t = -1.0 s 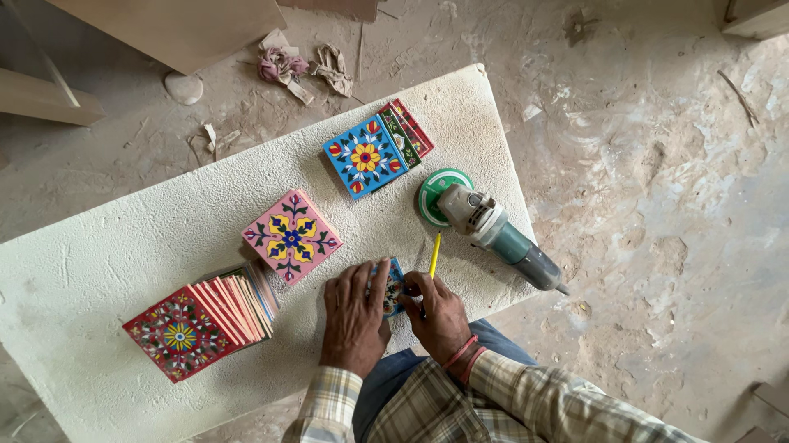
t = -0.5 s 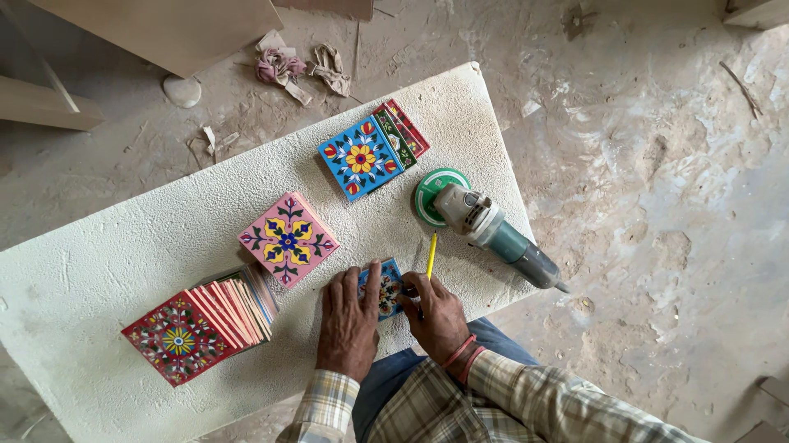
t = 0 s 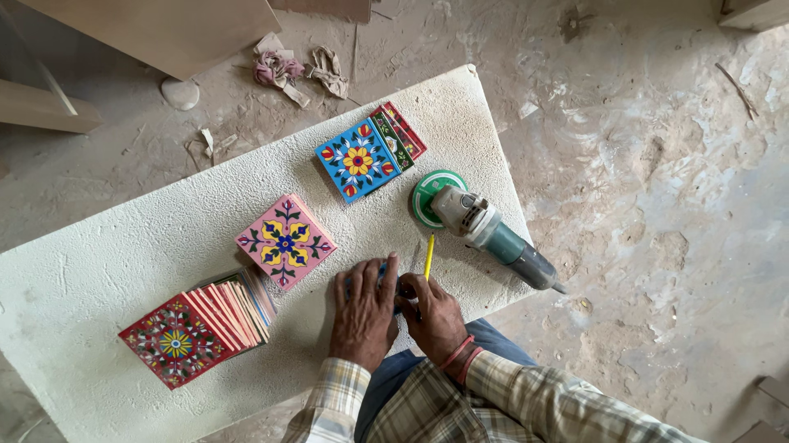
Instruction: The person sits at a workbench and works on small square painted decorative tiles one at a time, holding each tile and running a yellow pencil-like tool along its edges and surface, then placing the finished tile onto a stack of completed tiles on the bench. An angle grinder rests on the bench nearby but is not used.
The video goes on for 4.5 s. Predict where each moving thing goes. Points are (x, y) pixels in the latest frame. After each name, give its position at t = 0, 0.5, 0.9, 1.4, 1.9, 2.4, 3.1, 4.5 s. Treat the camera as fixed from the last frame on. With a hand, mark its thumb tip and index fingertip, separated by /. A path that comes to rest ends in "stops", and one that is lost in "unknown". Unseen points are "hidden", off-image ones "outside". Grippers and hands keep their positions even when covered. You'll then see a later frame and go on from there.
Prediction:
yellow pencil-like tool: (429, 261) (429, 260) (429, 260) (429, 259) (428, 260) (428, 260) (426, 259) (429, 297)
left hand: (388, 313)/(389, 252) (391, 309)/(393, 256) (359, 328)/(356, 266) (357, 322)/(355, 266) (370, 319)/(325, 274) (360, 320)/(327, 303) (348, 294)/(322, 277) (391, 320)/(379, 271)
right hand: (396, 301)/(402, 277) (397, 299)/(403, 277) (396, 297)/(402, 276) (394, 296)/(401, 274) (395, 297)/(401, 274) (395, 298)/(401, 274) (394, 295)/(399, 272) (430, 313)/(426, 281)

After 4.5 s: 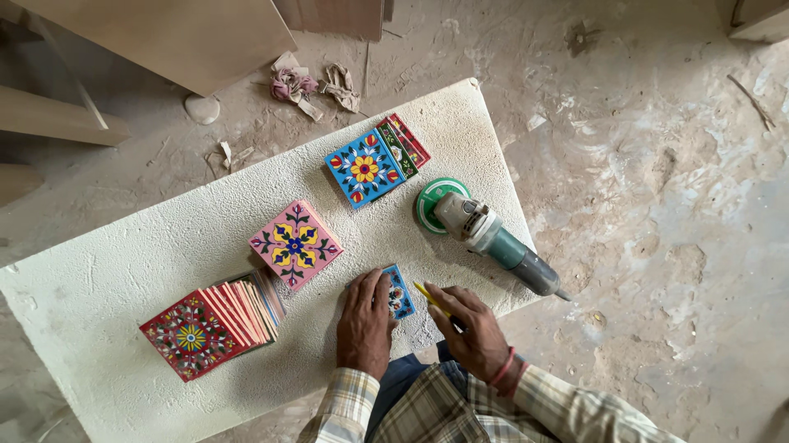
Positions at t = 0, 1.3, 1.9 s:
right hand: (432, 314)/(428, 284) (431, 315)/(420, 286) (428, 325)/(414, 294)

